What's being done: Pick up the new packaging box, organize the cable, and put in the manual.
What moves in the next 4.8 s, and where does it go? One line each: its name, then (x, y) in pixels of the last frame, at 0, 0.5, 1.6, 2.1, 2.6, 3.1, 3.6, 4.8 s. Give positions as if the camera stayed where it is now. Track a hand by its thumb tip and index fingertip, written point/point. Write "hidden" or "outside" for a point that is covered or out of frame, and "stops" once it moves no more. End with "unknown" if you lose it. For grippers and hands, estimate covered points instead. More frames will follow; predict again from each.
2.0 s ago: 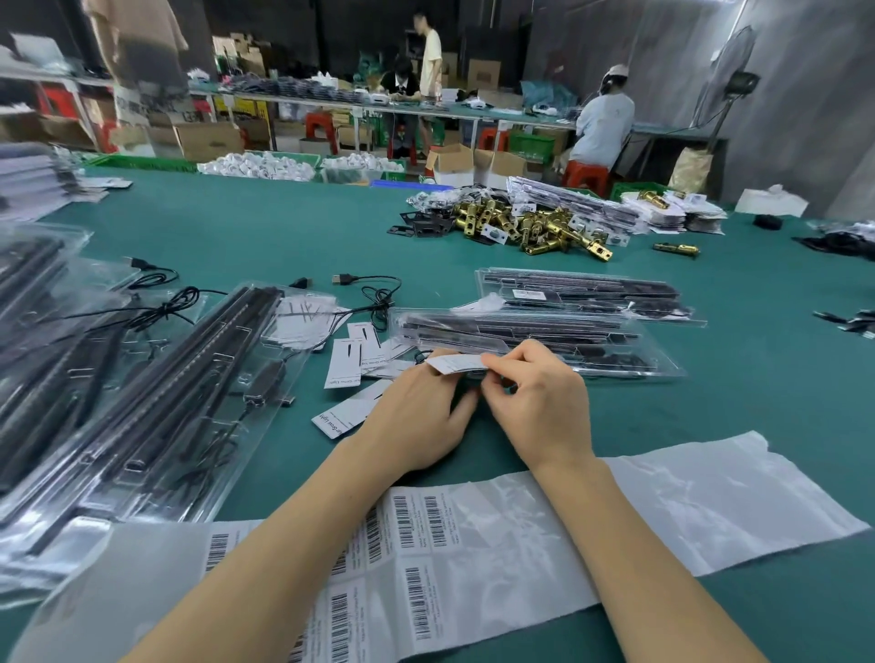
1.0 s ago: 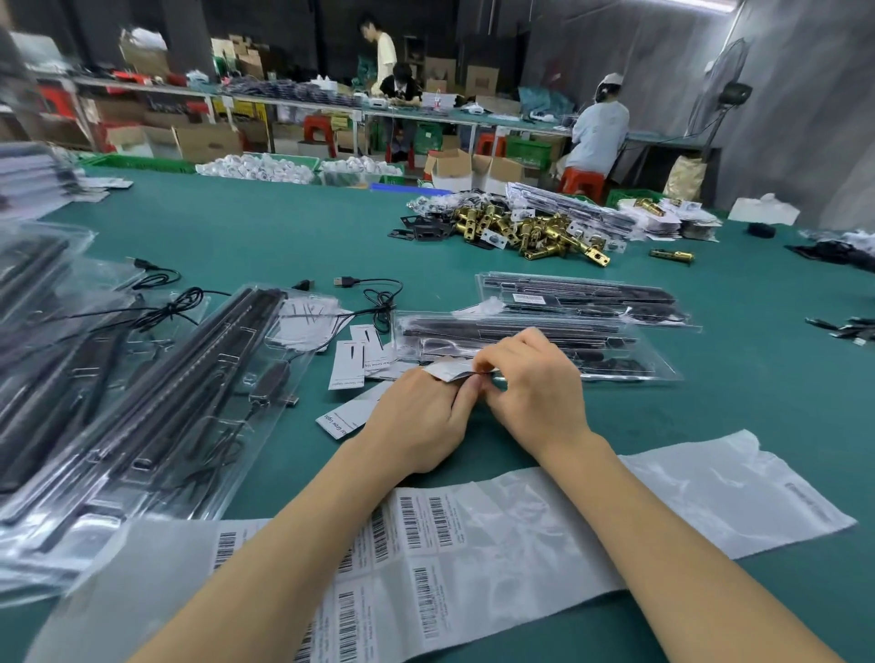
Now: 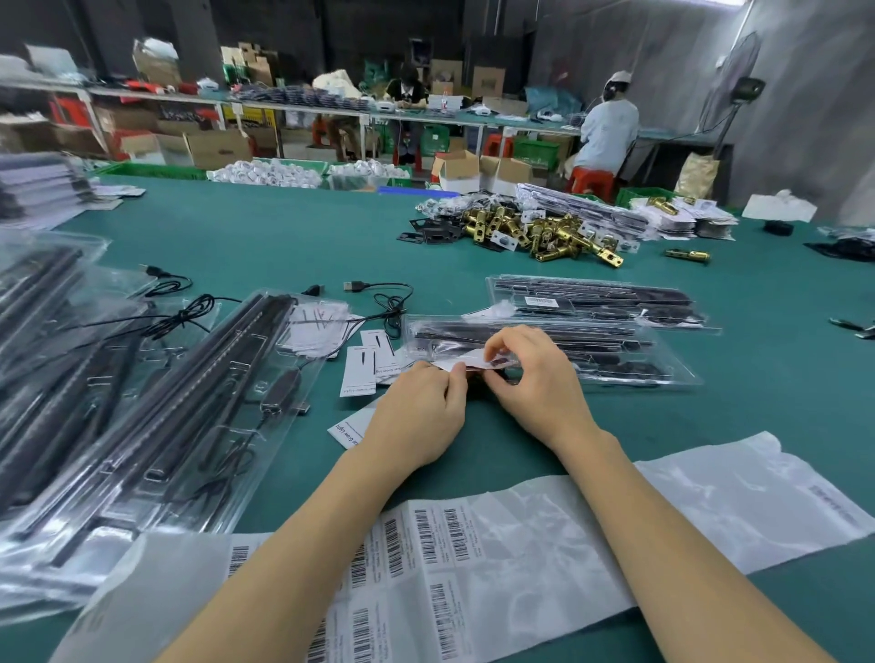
left hand: (458, 364)/(440, 411) (456, 358)/(441, 405) (487, 398)/(472, 365) (475, 393)/(472, 385) (449, 365)/(440, 359) (427, 359)/(422, 366) (419, 361)/(416, 355) (411, 366)/(411, 360)
right hand: (489, 371)/(489, 361) (486, 362)/(489, 359) (492, 360)/(488, 347) (491, 379)/(489, 364) (504, 380)/(482, 366) (512, 383)/(519, 388) (508, 390)/(516, 394) (494, 400)/(504, 368)

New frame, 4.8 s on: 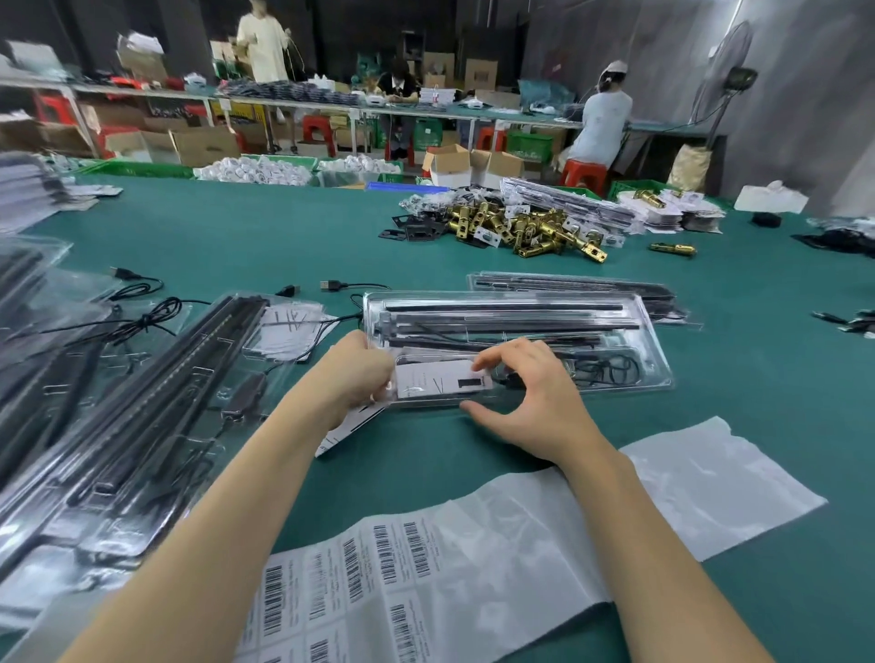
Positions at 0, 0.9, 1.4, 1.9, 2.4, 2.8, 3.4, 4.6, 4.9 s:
clear plastic blister pack with black light bars and cable: (514, 344) (518, 357) (529, 344) (523, 293) (510, 324) (529, 339) (528, 341) (476, 346) (477, 347)
small white folded manual: (442, 379) (448, 380) (457, 344) (449, 354) stops
left hand: (383, 368)/(381, 363) (451, 399)/(454, 367) (441, 359)/(449, 336) (432, 309)/(420, 284) (406, 300)/(393, 267) (374, 318)/(379, 314) (392, 320)/(392, 326) (346, 309)/(328, 298) (343, 303)/(325, 291)
right hand: (464, 402)/(475, 370) (482, 395)/(479, 364) (479, 351)/(479, 336) (501, 287)/(541, 234) (510, 299)/(505, 266) (517, 302)/(515, 261) (525, 297)/(520, 265) (478, 323)/(473, 323) (475, 323)/(467, 321)

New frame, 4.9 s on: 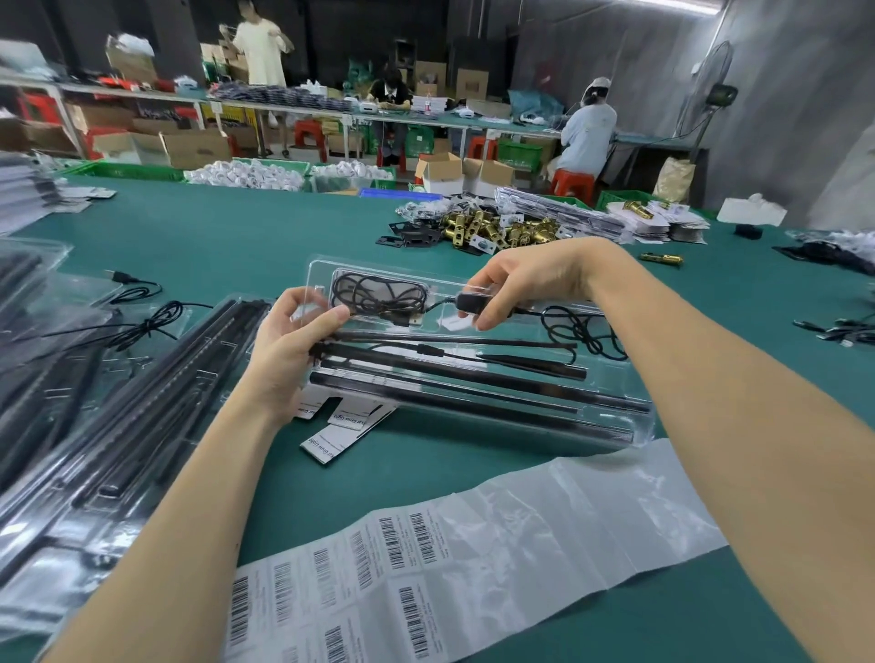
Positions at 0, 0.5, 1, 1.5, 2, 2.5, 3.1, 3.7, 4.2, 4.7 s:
clear plastic blister pack with black light bars and cable: (479, 353) (489, 322) (556, 329) (547, 342) (549, 343) (514, 344) (505, 339) (468, 334) (464, 329) (464, 325)
left hand: (348, 309)/(330, 297) (314, 283)/(319, 292) (428, 369)/(422, 366) (412, 340)/(415, 344) (421, 353)/(414, 347) (384, 316)/(386, 330) (370, 317)/(366, 322) (334, 335)/(345, 328) (328, 326)/(338, 314) (348, 324)/(338, 328)
right hand: (477, 329)/(468, 327) (490, 276)/(491, 283) (545, 339)/(552, 341) (536, 353)/(540, 355) (540, 352)/(548, 353) (569, 343)/(544, 353) (563, 338)/(534, 353) (614, 344)/(614, 354) (607, 345)/(605, 349) (612, 346)/(609, 344)

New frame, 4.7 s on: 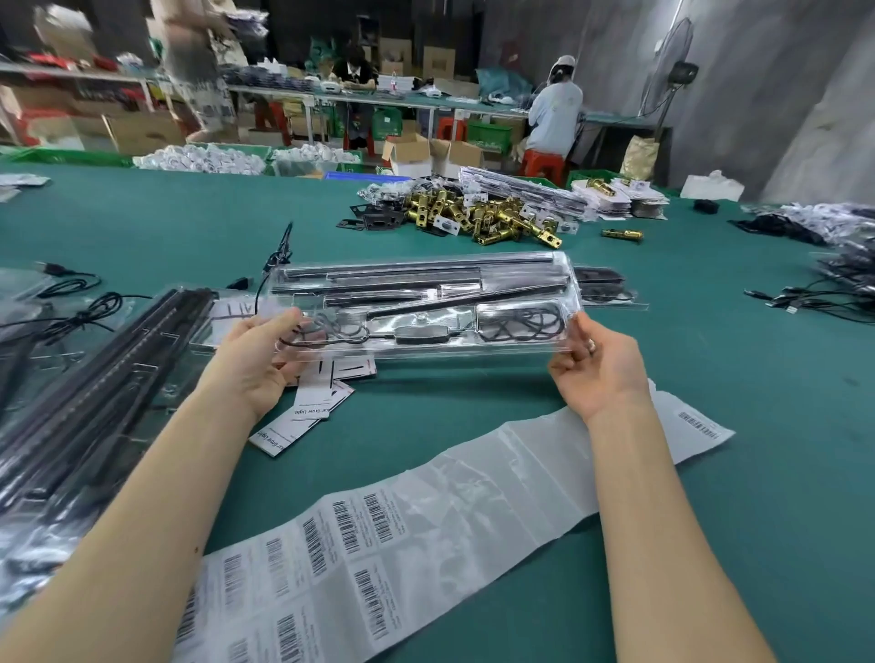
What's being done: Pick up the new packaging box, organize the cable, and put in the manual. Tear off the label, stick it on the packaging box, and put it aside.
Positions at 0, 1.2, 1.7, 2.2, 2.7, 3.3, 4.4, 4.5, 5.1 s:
clear plastic blister pack with black light bars and cable: (421, 305) (410, 298) (413, 321) (414, 330) (418, 332) (427, 337) (455, 355) stops
left hand: (300, 309)/(293, 314) (286, 302)/(270, 299) (509, 335)/(500, 294) (557, 338)/(546, 317) (562, 337)/(552, 318) (553, 352)/(550, 312) (433, 371)/(434, 361) (420, 358)/(423, 356) (401, 339)/(407, 339)
right hand: (568, 320)/(565, 318) (557, 305)/(556, 306) (553, 322)/(546, 322) (554, 326)/(549, 330) (562, 324)/(551, 321) (569, 341)/(581, 332) (443, 348)/(436, 349) (434, 341)/(428, 345) (436, 475)/(437, 453)

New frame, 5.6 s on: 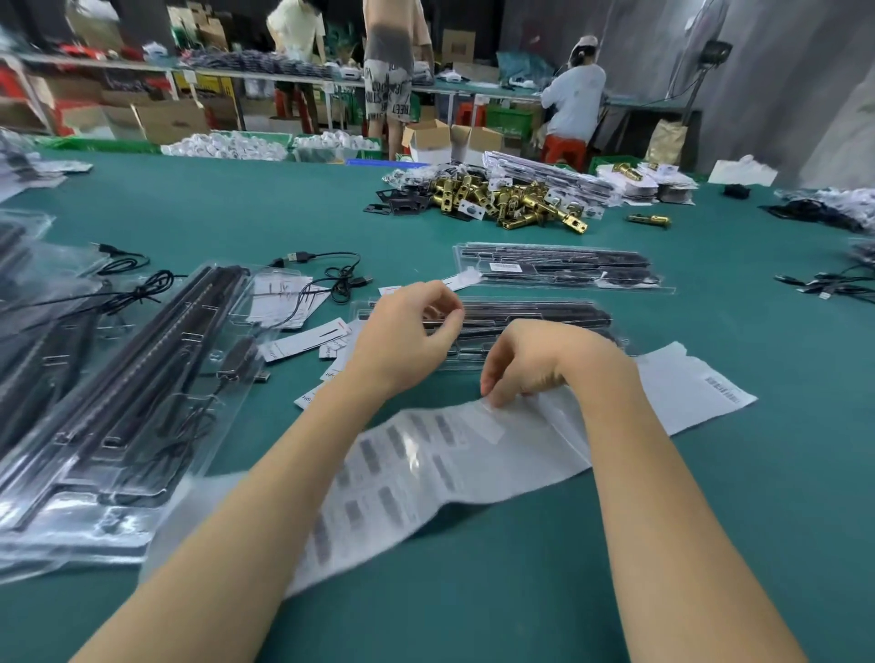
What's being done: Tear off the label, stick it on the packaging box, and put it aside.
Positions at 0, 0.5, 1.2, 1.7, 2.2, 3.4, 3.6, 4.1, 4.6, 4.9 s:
long white barcode label sheet: (479, 448) (494, 386) (493, 364) (494, 357) (501, 362) (463, 343) (466, 343) (466, 347) stops
small barcode sticker: (447, 428) (466, 363) (466, 332) (465, 321) (471, 328) (450, 307) (452, 307) (454, 311) stops
left hand: (459, 311)/(461, 313) (455, 359)/(450, 342) (447, 336)/(455, 329) (448, 313)/(459, 317) (457, 329)/(465, 320) (455, 332)/(456, 307) (457, 332)/(461, 306) (460, 336)/(464, 311) stops
right hand: (490, 402)/(484, 398) (512, 336)/(503, 334) (469, 320)/(465, 313) (471, 312)/(469, 303) (470, 317)/(469, 311) (481, 318)/(481, 305) (471, 312)/(472, 305) (473, 317)/(481, 314) (472, 312)/(475, 305) (477, 314)/(479, 306)

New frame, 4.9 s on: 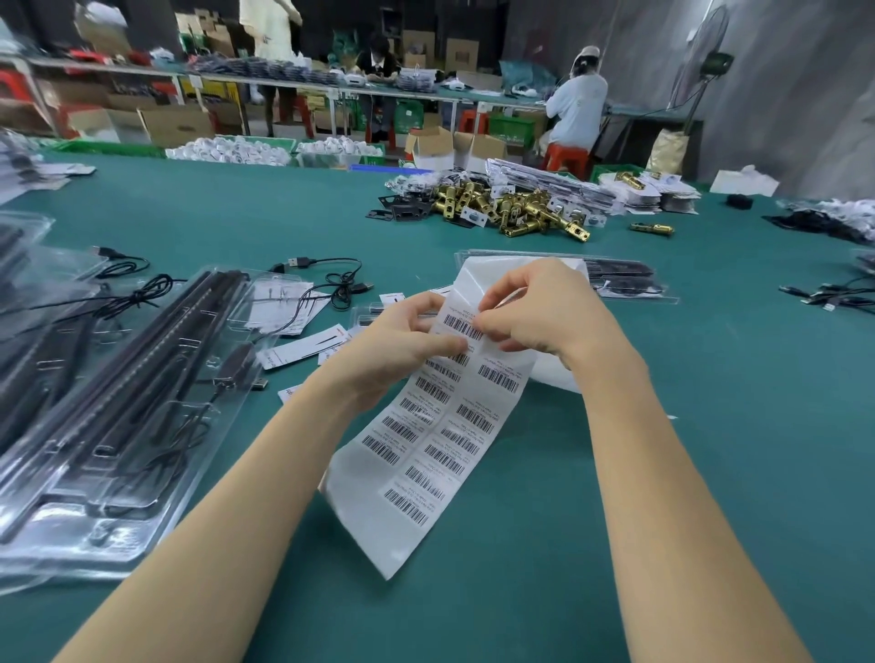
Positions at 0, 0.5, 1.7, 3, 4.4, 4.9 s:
long white barcode label sheet: (473, 360) (532, 389) (584, 398) stops
small barcode sticker: (463, 325) (510, 240) (440, 318) (413, 343) stops
left hand: (467, 344)/(466, 321) (507, 363)/(511, 341) (426, 315)/(419, 317) (400, 338)/(395, 336) (402, 342)/(394, 338) (408, 329)/(378, 328)
right hand: (480, 324)/(482, 315) (522, 255)/(495, 218) (450, 306)/(446, 313) (425, 330)/(430, 333) (429, 337)/(430, 337) (422, 332)/(445, 327)

